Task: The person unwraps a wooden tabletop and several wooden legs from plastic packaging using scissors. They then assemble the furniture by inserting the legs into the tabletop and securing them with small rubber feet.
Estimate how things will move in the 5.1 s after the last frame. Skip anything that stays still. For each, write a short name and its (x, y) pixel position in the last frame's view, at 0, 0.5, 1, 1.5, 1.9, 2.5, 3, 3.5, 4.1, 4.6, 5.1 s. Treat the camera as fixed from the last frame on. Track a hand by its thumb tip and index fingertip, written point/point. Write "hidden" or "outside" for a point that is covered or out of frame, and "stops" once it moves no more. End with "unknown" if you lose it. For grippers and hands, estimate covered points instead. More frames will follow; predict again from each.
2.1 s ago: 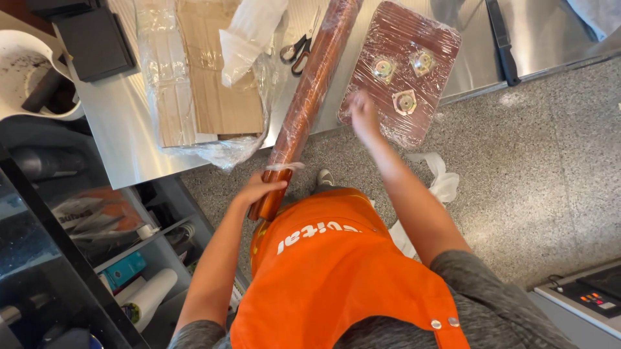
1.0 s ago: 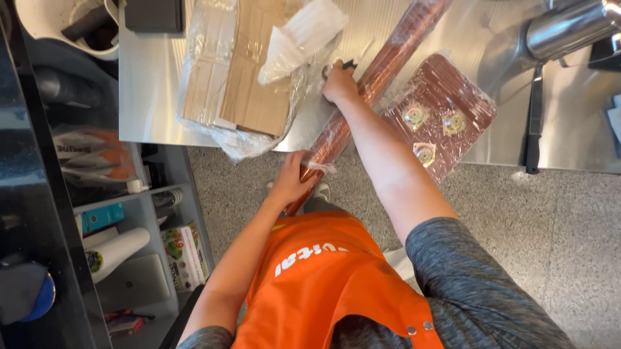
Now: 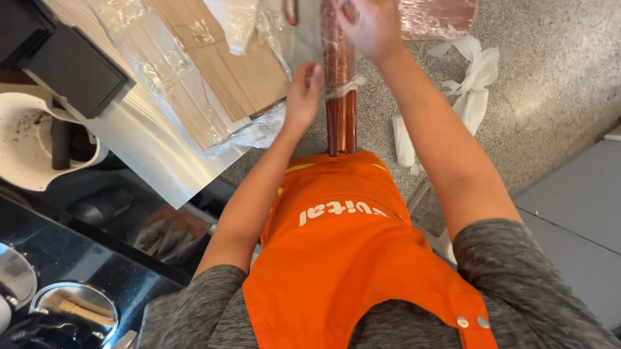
black and orange scissors: (294, 8) (310, 39) (298, 45) (385, 95) (355, 131) (351, 131) (347, 141) (345, 125) (345, 115) (343, 121) (343, 123)
bundle of wooden legs: (339, 58) (339, 58) (339, 58) (339, 58) (329, 49) (328, 49) (327, 48) (328, 49) (332, 45) (330, 42) (336, 43)
long clear plastic wrap: (339, 48) (339, 48) (339, 48) (339, 48) (332, 38) (331, 39) (330, 37) (331, 38) (335, 33) (333, 29) (340, 28)
left hand: (323, 69)/(316, 62) (297, 60)/(289, 47) (291, 61)/(290, 54) (382, 111)/(385, 106) (332, 100)/(328, 86) (332, 90)/(327, 86) (331, 92)/(329, 89) (335, 93)/(333, 90) (335, 95)/(333, 92) (331, 95)/(333, 90) (336, 96)/(335, 93)
right hand: (340, 12)/(345, 9) (343, 69)/(349, 64) (373, 79)/(376, 67) (383, 117)/(378, 102) (366, 140)/(353, 130) (358, 151)/(345, 138) (345, 153)/(337, 148) (347, 128)/(336, 135) (348, 117)/(337, 126) (344, 124)/(334, 132) (342, 124)/(334, 132)

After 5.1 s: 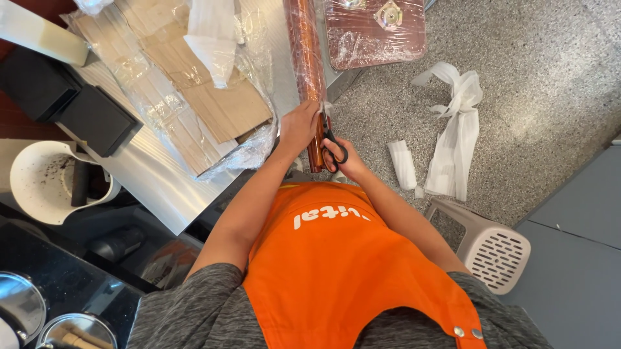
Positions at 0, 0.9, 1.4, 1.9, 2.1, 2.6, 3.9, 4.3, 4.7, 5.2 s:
black and orange scissors: (328, 136) (322, 124) (319, 122) (324, 105) (322, 108) (321, 112) (321, 93) (330, 99) (331, 97) (351, 89)
bundle of wooden legs: (307, 66) (301, 66) (302, 66) (307, 63) (305, 61) (304, 60) (306, 65) (312, 62) (316, 65) (334, 70)
long clear plastic wrap: (305, 52) (299, 50) (301, 52) (306, 47) (304, 44) (302, 43) (304, 38) (310, 25) (313, 26) (329, 24)
left hand: (317, 112)/(316, 110) (311, 108)/(310, 102) (306, 108)/(307, 105) (316, 106)/(304, 91) (316, 107)/(296, 81) (312, 98)/(313, 89) (311, 100)/(307, 98) (318, 78)/(311, 70) (322, 90)/(318, 84) (329, 92)/(326, 90)
right hand: (327, 137)/(322, 145) (323, 125)/(317, 137) (319, 123)/(311, 135) (325, 104)/(317, 121) (319, 110)/(316, 122) (322, 116)/(316, 128) (322, 91)/(317, 105) (331, 100)/(324, 111) (331, 96)/(326, 111) (346, 93)/(342, 105)

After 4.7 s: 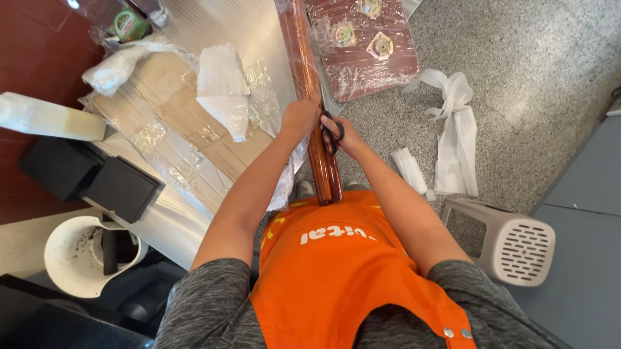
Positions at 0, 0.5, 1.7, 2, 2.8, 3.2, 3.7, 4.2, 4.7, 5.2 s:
black and orange scissors: (325, 116) (347, 107) (433, 31) outside stops
bundle of wooden legs: (308, 87) (324, 90) (360, 86) (384, 70) outside outside outside outside outside outside
long clear plastic wrap: (300, 52) (314, 49) (346, 58) (352, 23) outside outside outside (296, 3) outside outside
left hand: (316, 109)/(312, 104) (323, 111)/(320, 109) (372, 124)/(379, 127) (388, 80)/(388, 80) outside outside outside outside (306, 34)/(283, 3) (259, 23)/(278, 28)
right hand: (325, 115)/(322, 129) (339, 110)/(337, 122) (424, 56)/(426, 37) (408, 108)/(403, 78) outside outside outside outside outside outside

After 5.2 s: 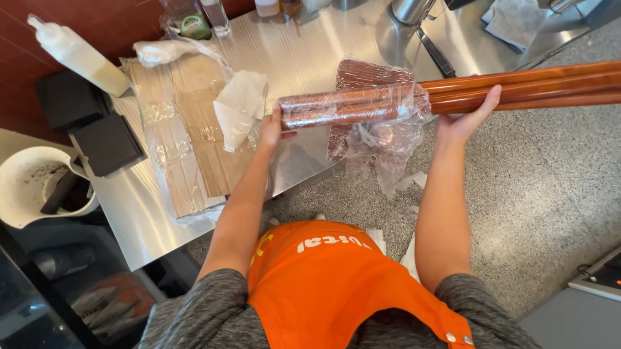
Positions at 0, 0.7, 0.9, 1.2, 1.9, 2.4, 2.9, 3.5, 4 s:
bundle of wooden legs: (451, 96) (426, 98) (415, 99) (413, 97) (431, 109) (403, 101) (301, 96) (296, 100) (299, 106)
long clear plastic wrap: (378, 121) (336, 132) (340, 145) (337, 135) (236, 158) (246, 148) (233, 143) stops
left hand: (274, 107)/(287, 117) (117, 147)/(133, 152) (173, 136)/(151, 134) (257, 139)/(254, 151) (231, 138)/(229, 137) (251, 115)/(236, 79) (267, 155)/(258, 118) (281, 159)/(258, 136) (283, 162)/(254, 139)
right hand: (500, 95)/(484, 81) (500, 85)/(475, 72) (487, 80)/(464, 67) (489, 84)/(471, 72) (527, 107)/(508, 87) (463, 87)/(450, 81) (340, 58)/(334, 68) (306, 65)/(313, 81) (304, 78)/(302, 90)

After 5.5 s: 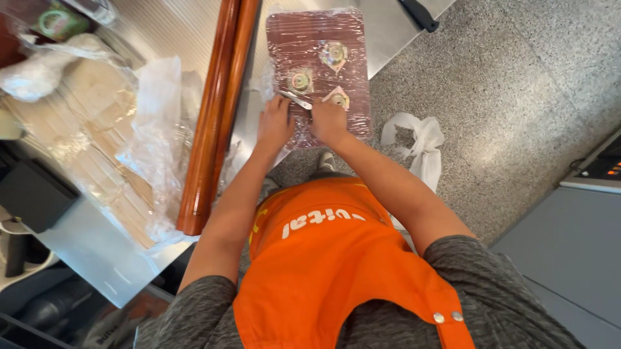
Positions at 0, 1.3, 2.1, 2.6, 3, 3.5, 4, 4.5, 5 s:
black and orange scissors: (306, 105) (346, 98) (314, 142) (307, 124) (309, 107) (332, 92) (318, 89) (312, 68) (379, 69)
wooden tabletop: (318, 78) (306, 86) (294, 87) (300, 89) stops
wide clear plastic wrap: (318, 78) (308, 86) (297, 87) (297, 91) (297, 90) (306, 84) (308, 91) (299, 88) (308, 86)
left hand: (294, 120)/(289, 103) (285, 106)/(278, 90) (296, 98)/(298, 94) (295, 102)/(293, 100) (290, 103)/(288, 100) (309, 88)/(292, 79) (304, 85)/(299, 84) (286, 87)/(286, 88) (300, 106)/(294, 90)
right hand: (315, 128)/(321, 106) (348, 100)/(336, 98) (319, 148)/(308, 152) (301, 137)/(302, 140) (301, 118)/(302, 123) (331, 97)/(326, 108) (311, 90)/(312, 102) (302, 70)/(307, 79) (362, 85)/(370, 72)

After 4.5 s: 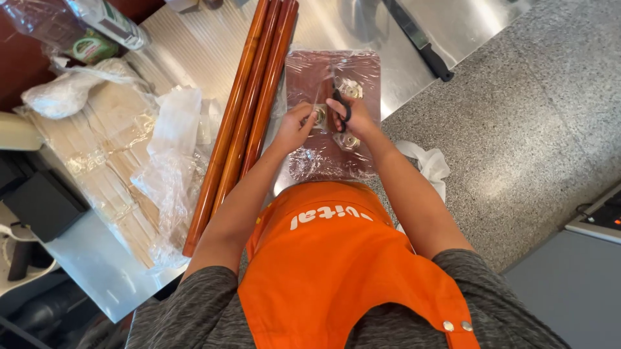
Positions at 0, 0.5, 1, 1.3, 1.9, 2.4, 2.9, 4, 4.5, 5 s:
black and orange scissors: (337, 97) (401, 102) (382, 59) stops
wooden tabletop: (333, 114) (333, 114) (333, 114) (329, 118) (308, 113) (274, 108) (266, 96) (253, 75) (252, 70) (271, 86)
wide clear plastic wrap: (325, 114) (332, 114) (330, 119) (329, 117) (320, 112) (294, 119) (278, 114) (264, 78) (264, 84) (274, 98)
left hand: (314, 113)/(314, 114) (325, 131)/(320, 116) (329, 174)/(318, 142) (322, 159)/(315, 149) (303, 184)/(301, 162) (264, 146)/(247, 137) (270, 137)/(243, 127) (263, 105)/(233, 96) (273, 102)/(261, 94) (288, 67)/(248, 49)
right hand: (329, 99)/(333, 107) (386, 115)/(393, 105) (350, 124)/(349, 104) (332, 188)/(330, 145) (342, 174)/(352, 173) (360, 140)/(385, 150) (285, 143)/(296, 126) (287, 59)/(309, 65) (291, 60)/(309, 59) (332, 79)/(342, 76)

